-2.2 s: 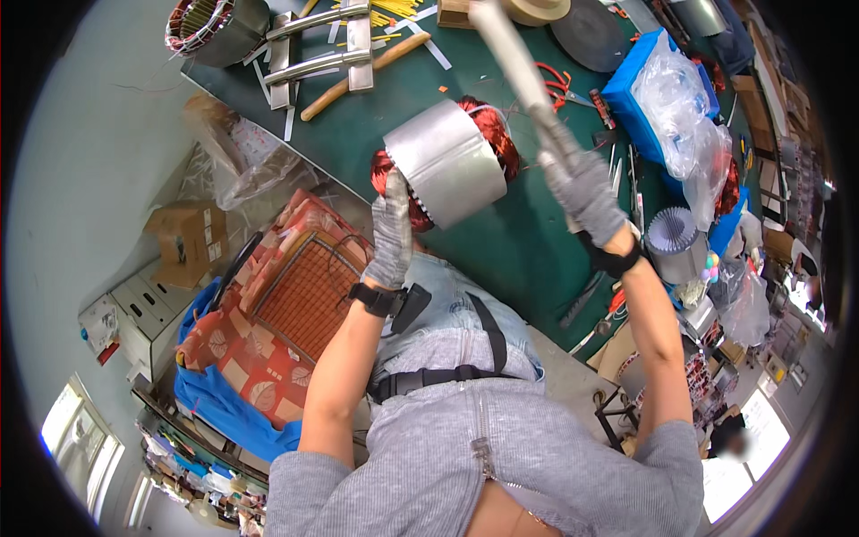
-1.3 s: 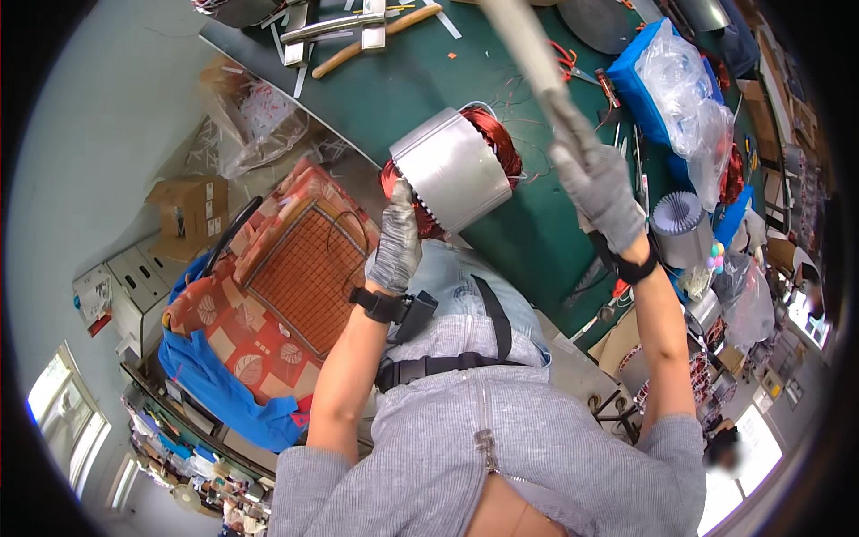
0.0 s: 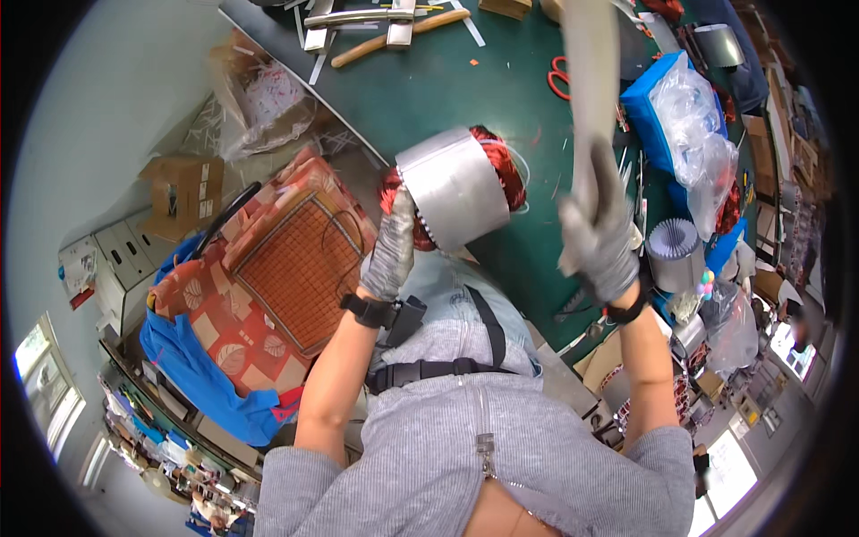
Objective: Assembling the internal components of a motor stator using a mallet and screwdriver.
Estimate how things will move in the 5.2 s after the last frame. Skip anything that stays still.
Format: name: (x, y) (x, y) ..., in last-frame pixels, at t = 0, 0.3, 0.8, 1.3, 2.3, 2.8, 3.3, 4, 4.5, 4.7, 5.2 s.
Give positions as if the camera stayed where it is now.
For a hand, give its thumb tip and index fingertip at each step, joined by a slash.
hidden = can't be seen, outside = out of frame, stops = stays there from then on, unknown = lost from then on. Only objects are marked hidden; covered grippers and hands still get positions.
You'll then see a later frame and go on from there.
steel stator with copper windings: (452, 188) (455, 188) (448, 174) (439, 150) (449, 196) (510, 257) (544, 269) (544, 276) (549, 264) stops
long wrench wrapped in white tape: (592, 114) (578, 117) (550, 100) (504, 106) (592, 148) stops
dark grey round turntable plate: (631, 48) (631, 48) (631, 48) (631, 48) (631, 48) (631, 48) (631, 48) (613, 52) (599, 74) (509, 142) (512, 147)
left hand: (400, 187)/(426, 173) (405, 189)/(426, 176) (385, 158)/(413, 158) (377, 115)/(404, 117) (387, 188)/(419, 187) (499, 228)/(494, 239) (536, 209)/(546, 202) (579, 39)/(571, 37) (523, 85)/(532, 58) (454, 138)/(440, 120) (477, 168)/(471, 138)
right hand: (551, 186)/(558, 125) (570, 190)/(582, 122) (548, 185)/(554, 131) (507, 184)/(507, 132) (514, 183)/(508, 183) (556, 274)/(536, 277) (588, 297)/(573, 286) (597, 297)/(576, 305) (601, 293)/(582, 293) (600, 294)/(582, 294) (590, 300)/(580, 289)

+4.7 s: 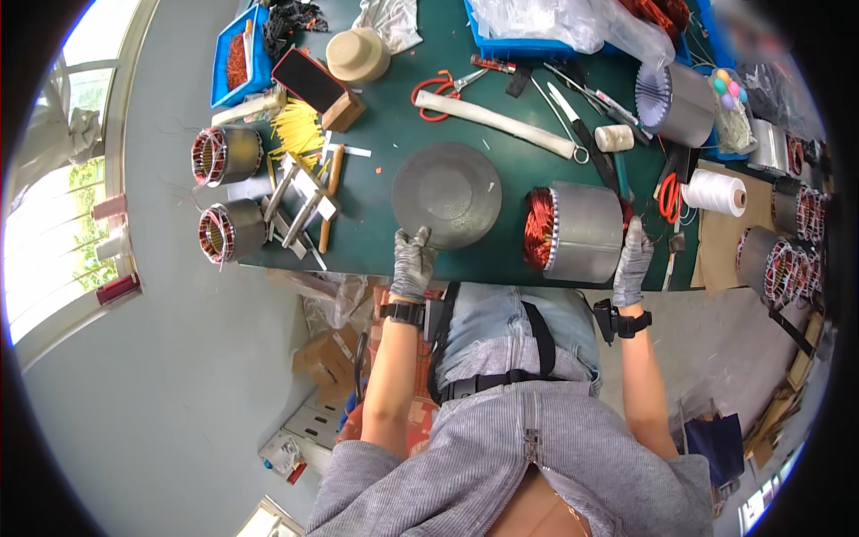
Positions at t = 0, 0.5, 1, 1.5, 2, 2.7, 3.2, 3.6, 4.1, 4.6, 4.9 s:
steel stator with copper windings: (578, 232) (578, 231) (567, 228) (476, 208) (470, 214) (455, 200) (449, 205) (449, 205) (439, 217) (422, 215) (422, 219)
dark grey round turntable plate: (447, 196) (450, 200) (447, 201) (455, 183) (414, 197) (414, 197) (414, 197) (441, 199) (482, 205) (468, 215) hidden
white-headed mallet with green handle: (620, 164) (620, 164) (620, 164) (620, 164) (620, 164) (620, 164) (620, 164) (620, 164) (628, 168) (671, 96) (454, 175)
left hand: (424, 223)/(409, 218) (457, 227)/(432, 213) (516, 197)/(522, 198) (435, 173)/(430, 172) (439, 250)/(417, 185) (432, 222)/(438, 204) (452, 287)/(455, 284) (392, 257)/(397, 238) (432, 234)/(416, 185) (393, 276)/(394, 243) (405, 231)/(410, 223)
right hand: (636, 219)/(622, 233) (633, 232)/(622, 226) (610, 233)/(602, 233) (448, 229)/(456, 215) (523, 302)/(523, 264) (461, 201)/(465, 144) (543, 136)/(535, 162) (555, 200)/(550, 230) (627, 232)/(645, 207) (691, 221)/(679, 198) (578, 198)/(577, 191)

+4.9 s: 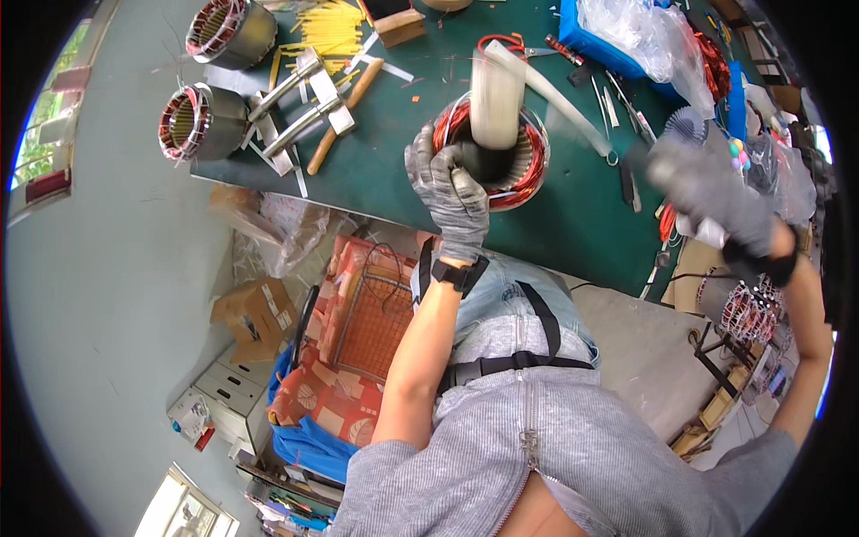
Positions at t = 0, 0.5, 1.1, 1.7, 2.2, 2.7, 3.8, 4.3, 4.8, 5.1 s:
steel stator with copper windings: (491, 152) (509, 144) (500, 140) (533, 135) (534, 135) (518, 139) (539, 144) (517, 150) (507, 150) (528, 151)
left hand: (461, 159)/(467, 153) (471, 148)/(475, 140) (471, 148)/(478, 138) (489, 134)/(493, 129) (494, 148)/(496, 133) (476, 144)/(481, 129) (490, 162)/(496, 137) (479, 152)/(488, 135) (478, 157)/(481, 143) (479, 148)/(487, 139)
right hand: (688, 187)/(674, 182) (759, 63)/(736, 60) (715, 136)/(697, 123) (697, 189)/(675, 161) unknown

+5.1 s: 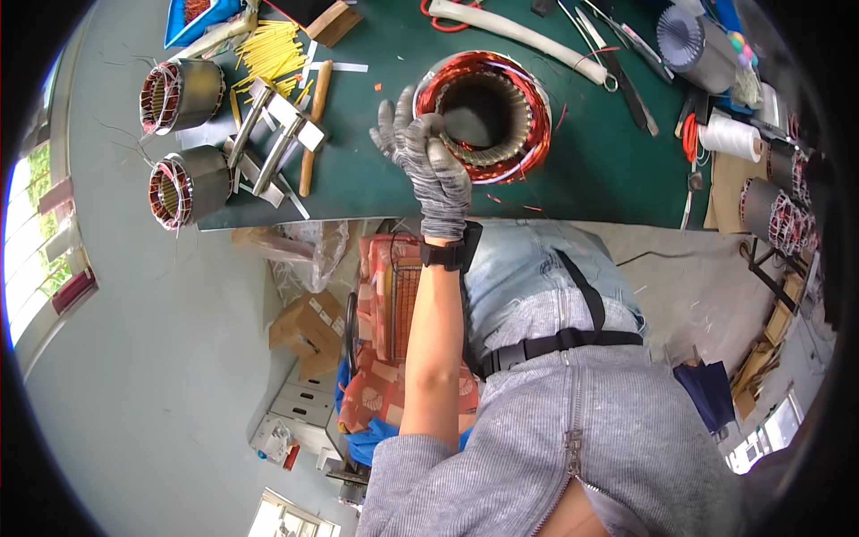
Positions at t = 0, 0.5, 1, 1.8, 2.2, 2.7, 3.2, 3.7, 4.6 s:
steel stator with copper windings: (482, 117) (486, 121) (450, 140) (454, 133) (464, 121) (445, 134) (429, 136) (454, 125) (450, 123)
white-headed mallet with green handle: hidden hidden hidden hidden hidden hidden hidden (543, 152) (591, 193)
left hand: (430, 134)/(437, 120) (431, 123)/(439, 120) (448, 160)/(441, 141) (410, 136)/(417, 124) (442, 132)/(435, 118) (406, 145)/(412, 139) (401, 154)/(399, 141) (410, 135)/(418, 121) (449, 167)/(445, 160)
right hand: (723, 105)/(692, 70) (727, 41)/(699, 22) unknown

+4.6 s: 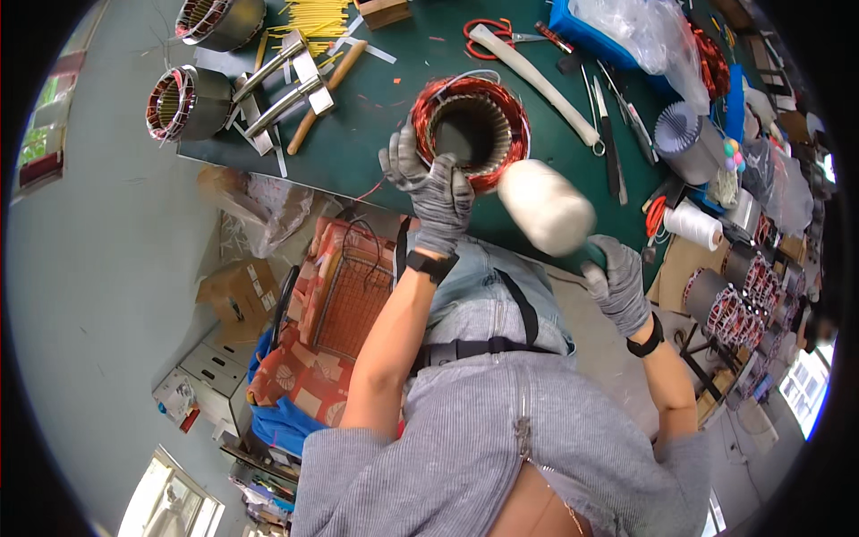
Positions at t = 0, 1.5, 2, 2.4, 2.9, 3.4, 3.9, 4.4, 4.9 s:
steel stator with copper windings: (468, 132) (484, 118) (492, 123) (492, 123) (492, 123) (497, 125) (491, 115) (487, 129) (442, 119)
dark grey round turntable plate: hidden (426, 138) (428, 152) hidden hidden hidden (428, 96) (429, 117) (469, 168)
white-headed mallet with green handle: (566, 231) (571, 142) (577, 184) (608, 165) (615, 162) (623, 158) stops
left hand: (451, 169)/(450, 162) (518, 173)/(536, 136) (470, 186)/(434, 154) (471, 191)/(490, 184) (210, 224)/(262, 184) (462, 129)/(443, 81) (432, 133)/(448, 119) (462, 154)/(473, 135) (452, 139)/(454, 131)
right hand: (575, 270)/(585, 245) (605, 177)/(609, 162) (594, 211)/(575, 227) (604, 190)/(610, 183) (659, 78)/(631, 31) (524, 114)/(517, 97) (568, 138)/(558, 154) (469, 151)/(473, 146) (587, 217)/(574, 206)

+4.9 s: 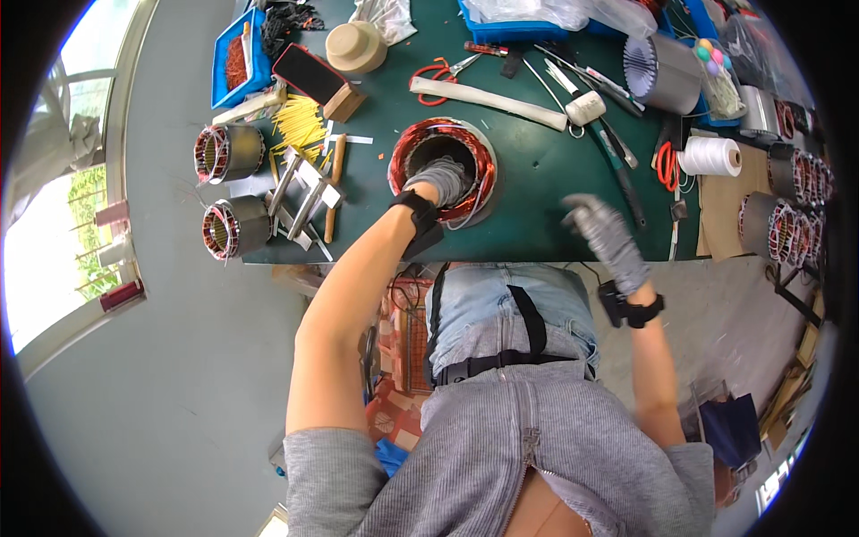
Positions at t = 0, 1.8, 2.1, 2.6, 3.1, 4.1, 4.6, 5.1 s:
steel stator with copper windings: (443, 170) (466, 180) (462, 177) (463, 176) (448, 180) (467, 171) (463, 172) (451, 179)
dark grey round turntable plate: (486, 201) (482, 136) (513, 175) (514, 189) (500, 195) (494, 215) (515, 171) (503, 192)
white-headed mallet with green handle: (605, 144) (605, 144) (626, 147) (648, 95) hidden (473, 98) hidden hidden
left hand: (460, 183)/(462, 174) (449, 198)/(420, 161) (430, 183)/(411, 141) (419, 179)/(406, 158) (426, 194)/(435, 177) (442, 187)/(441, 178) (446, 184)/(452, 176) (426, 187)/(438, 176)
right hand: (587, 212)/(575, 205) (603, 198)/(602, 188) (637, 199)/(650, 183) (675, 177)/(662, 163) (686, 31)/(668, 15) (587, 148)/(588, 135) unknown

